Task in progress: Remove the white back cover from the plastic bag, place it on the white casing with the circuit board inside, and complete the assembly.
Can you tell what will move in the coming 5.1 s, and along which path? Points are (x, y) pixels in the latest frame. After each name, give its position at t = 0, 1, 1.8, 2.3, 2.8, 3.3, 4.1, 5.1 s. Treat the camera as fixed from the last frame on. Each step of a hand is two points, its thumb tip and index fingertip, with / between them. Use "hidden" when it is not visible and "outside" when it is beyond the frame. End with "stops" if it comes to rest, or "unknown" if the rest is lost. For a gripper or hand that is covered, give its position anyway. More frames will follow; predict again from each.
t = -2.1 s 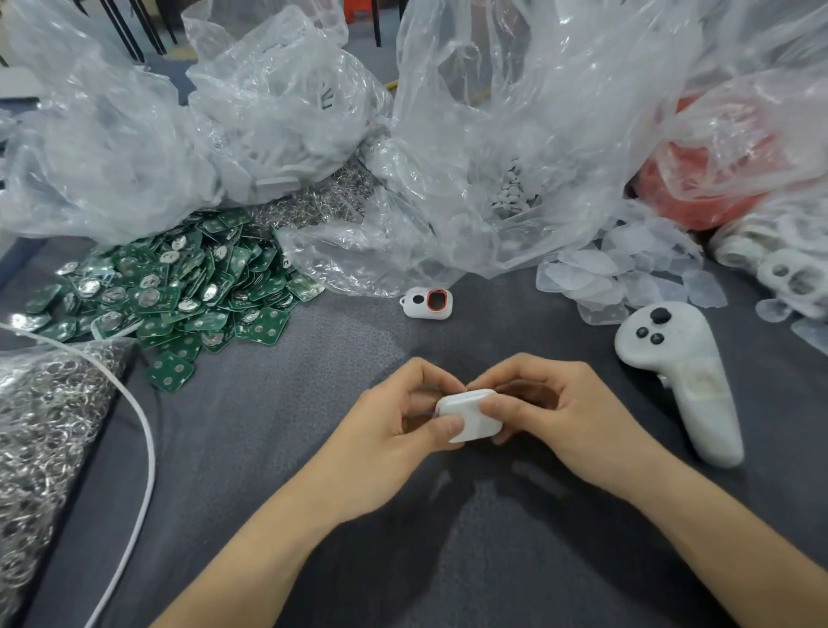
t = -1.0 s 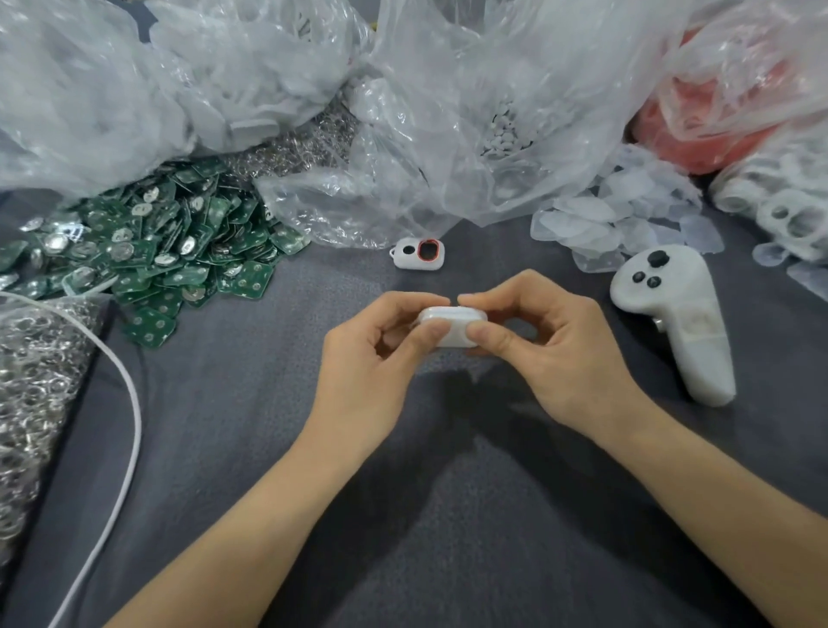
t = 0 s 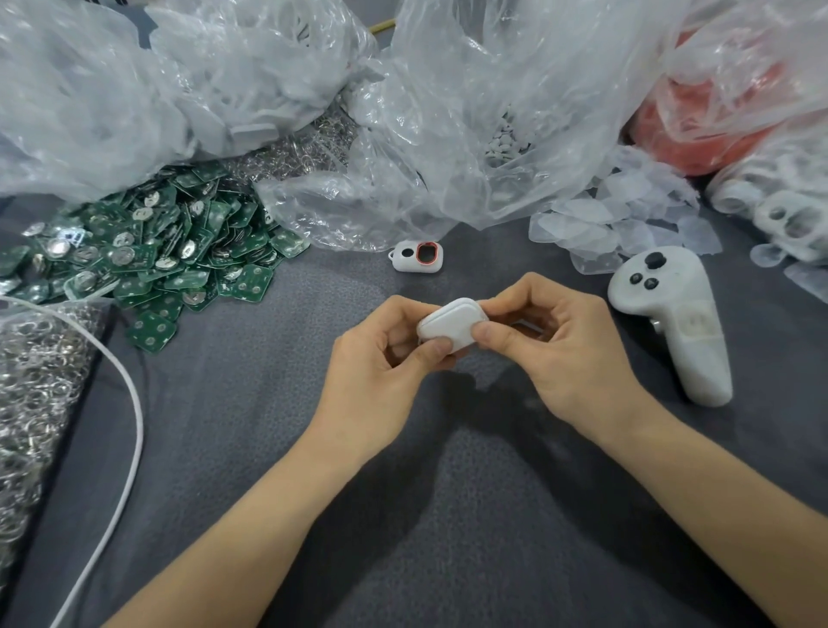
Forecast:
white casing with green circuit board: (450, 321) (461, 341) (451, 331) (454, 344) (452, 343) (448, 344) (442, 346) (448, 331)
white back cover: (453, 325) (459, 334) (457, 331) (461, 343) (464, 347) (454, 364) (529, 282) (489, 290)
left hand: (446, 344)/(453, 322) (439, 326)/(457, 315) (451, 309)/(487, 312) (445, 319)/(486, 317) (455, 315)/(491, 321) (452, 340)/(476, 354) (435, 314)/(480, 311) (436, 324)/(456, 288)
right hand: (468, 332)/(481, 322) (479, 320)/(465, 295) (432, 352)/(448, 300) (431, 359)/(446, 318) (438, 345)/(453, 320) (433, 344)/(437, 340) (483, 265)/(491, 289) (459, 340)/(462, 326)

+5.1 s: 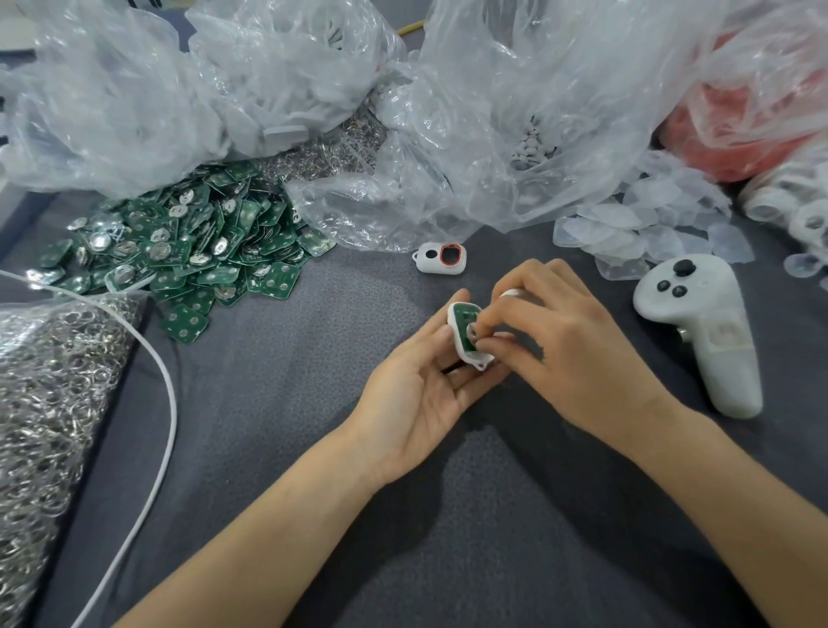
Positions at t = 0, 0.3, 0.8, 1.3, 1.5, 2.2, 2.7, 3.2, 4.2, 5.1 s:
white back cover: (512, 295) (519, 289) (515, 290) (513, 291) (514, 292) (547, 288) (534, 331) (531, 335) (525, 342) (492, 315)
left hand: (459, 327)/(478, 292) (460, 327)/(484, 296) (461, 327)/(491, 307) (458, 328)/(492, 302) (461, 328)/(494, 302) (477, 339)/(491, 318) (478, 353)/(498, 313) (468, 374)/(499, 312) (465, 375)/(496, 316) (460, 359)/(486, 309)
right hand: (480, 344)/(483, 330) (483, 343)/(484, 324) (481, 350)/(482, 324) (479, 350)/(482, 327) (481, 351)/(482, 326) (548, 261)/(547, 249) (476, 348)/(477, 318) (475, 353)/(481, 326) (472, 349)/(477, 326) (491, 349)/(479, 276)

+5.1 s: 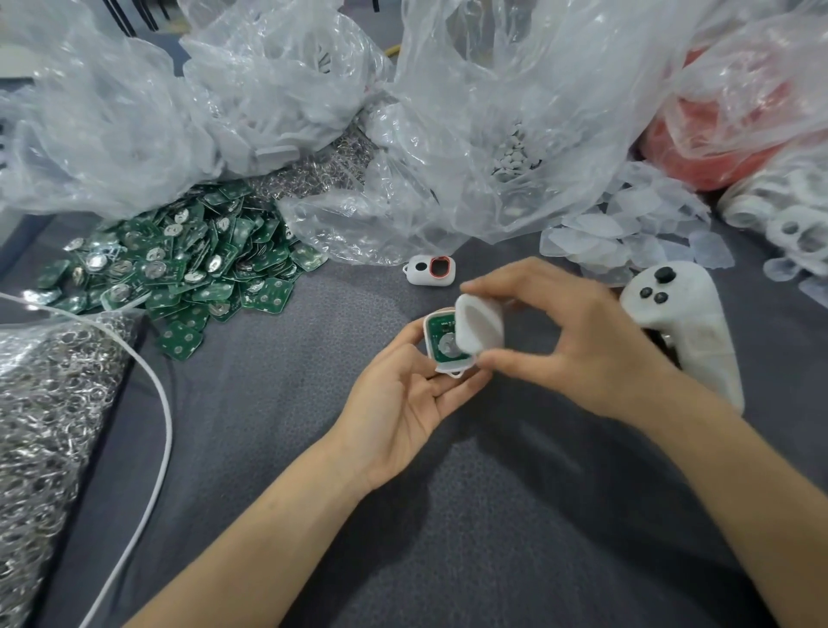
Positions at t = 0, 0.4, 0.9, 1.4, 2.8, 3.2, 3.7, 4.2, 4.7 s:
white casing with green circuit board: (448, 341) (449, 349) (451, 347) (471, 360) (458, 330) (456, 339) (455, 325) (458, 325) (451, 365)
white back cover: (479, 325) (456, 346) (457, 343) (476, 358) (462, 330) (458, 339) (457, 324) (461, 325) (451, 365)
left hand: (449, 369)/(473, 319) (451, 368)/(479, 317) (453, 347)/(471, 311) (468, 370)/(462, 295) (454, 342)/(456, 321) (447, 344)/(449, 337) (437, 333)/(446, 334) (447, 334)/(445, 347) (442, 333)/(440, 382)
right hand: (478, 358)/(464, 288) (458, 375)/(436, 320) (454, 369)/(439, 322) (480, 333)/(463, 330) (459, 335)/(455, 312) (460, 345)/(462, 332) (455, 339)/(444, 321) (459, 329)/(445, 317) (456, 341)/(422, 357)

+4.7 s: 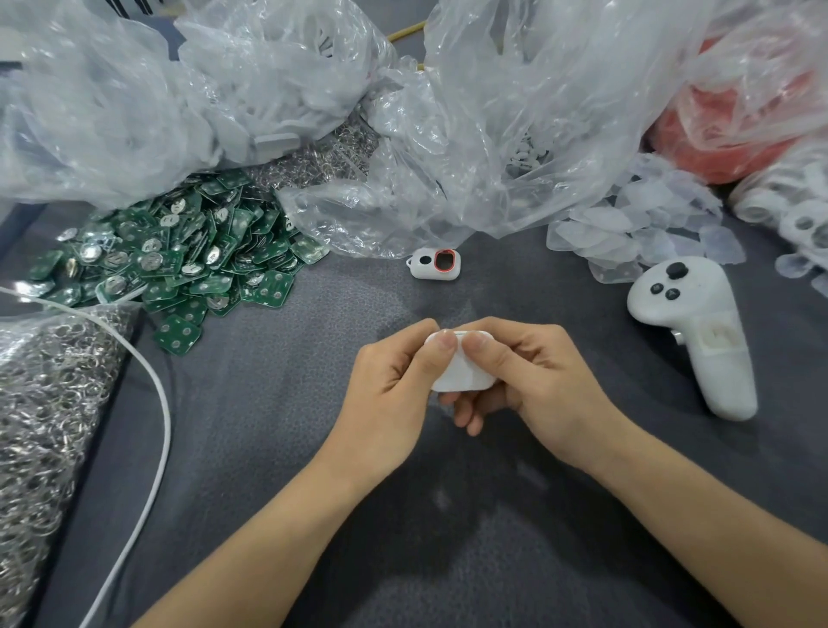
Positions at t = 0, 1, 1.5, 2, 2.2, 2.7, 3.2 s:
white casing with green circuit board: (461, 361) (461, 353) (464, 331) (451, 338) (458, 343) (447, 341) (419, 347)
white back cover: (461, 361) (461, 353) (464, 330) (451, 337) (458, 340) (446, 343) hidden
left hand: (452, 328)/(449, 378) (445, 322)/(455, 402) (451, 325)/(480, 365) (438, 307)/(432, 342) (440, 314)/(443, 360) (426, 307)/(454, 319) (420, 333)/(429, 322)
right hand: (466, 337)/(430, 353) (473, 323)/(510, 386) (450, 341)/(464, 348) (453, 338)/(460, 373) (464, 329)/(472, 382) (448, 356)/(499, 369) (429, 379)/(452, 353)

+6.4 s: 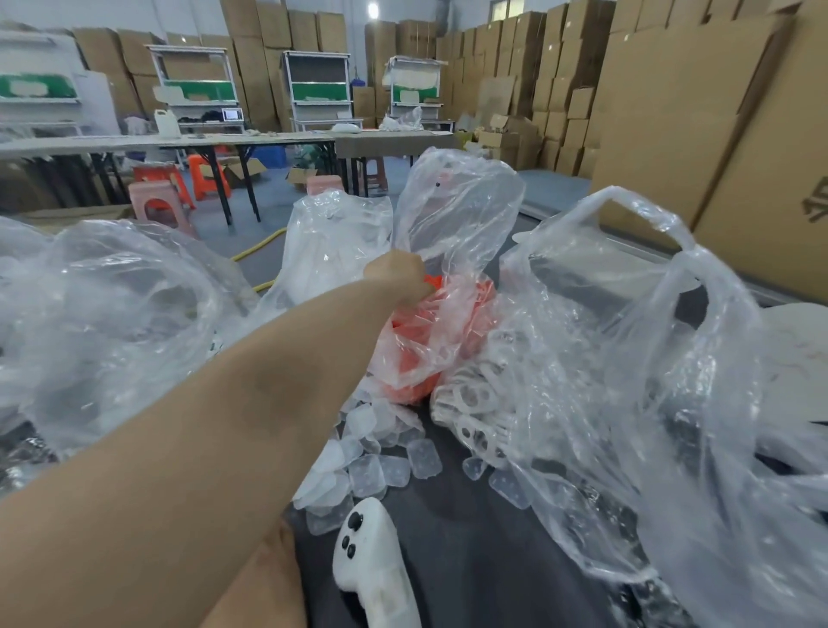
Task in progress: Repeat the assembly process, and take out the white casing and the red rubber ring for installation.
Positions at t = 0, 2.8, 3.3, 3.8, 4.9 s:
empty white casing with two holes: hidden hidden hidden (223, 502) outside

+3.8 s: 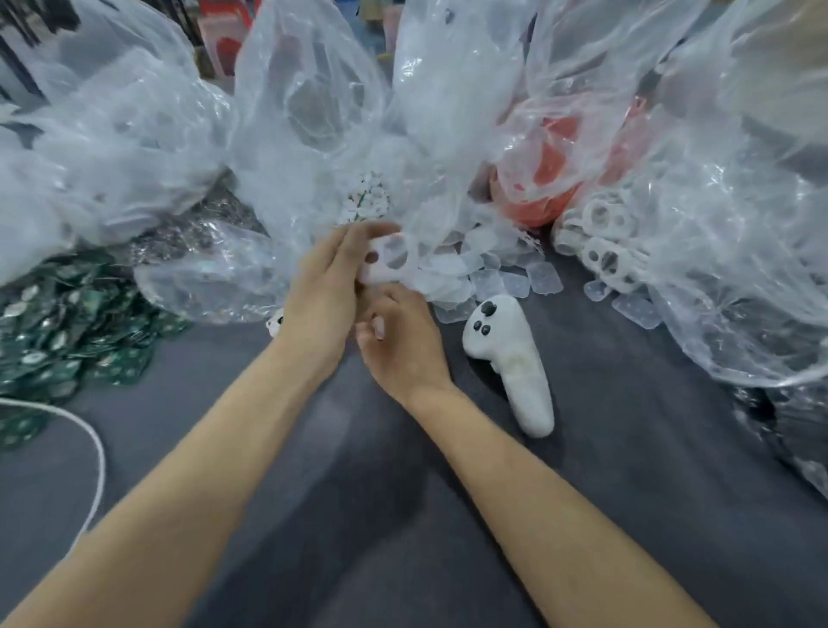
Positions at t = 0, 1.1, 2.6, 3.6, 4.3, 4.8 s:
empty white casing with two holes: (387, 258) (378, 376) (386, 380) (392, 383) stops
red rubber ring: hidden hidden (397, 350) (389, 367) stops
left hand: (369, 229)/(398, 225) (297, 328)/(310, 306) (398, 402)/(355, 295) (388, 404)/(375, 320) (393, 403)/(383, 333) (391, 404)/(386, 359)
right hand: (373, 321)/(367, 319) (346, 342)/(346, 312) (394, 362)/(386, 339) (382, 378)/(377, 358) stops

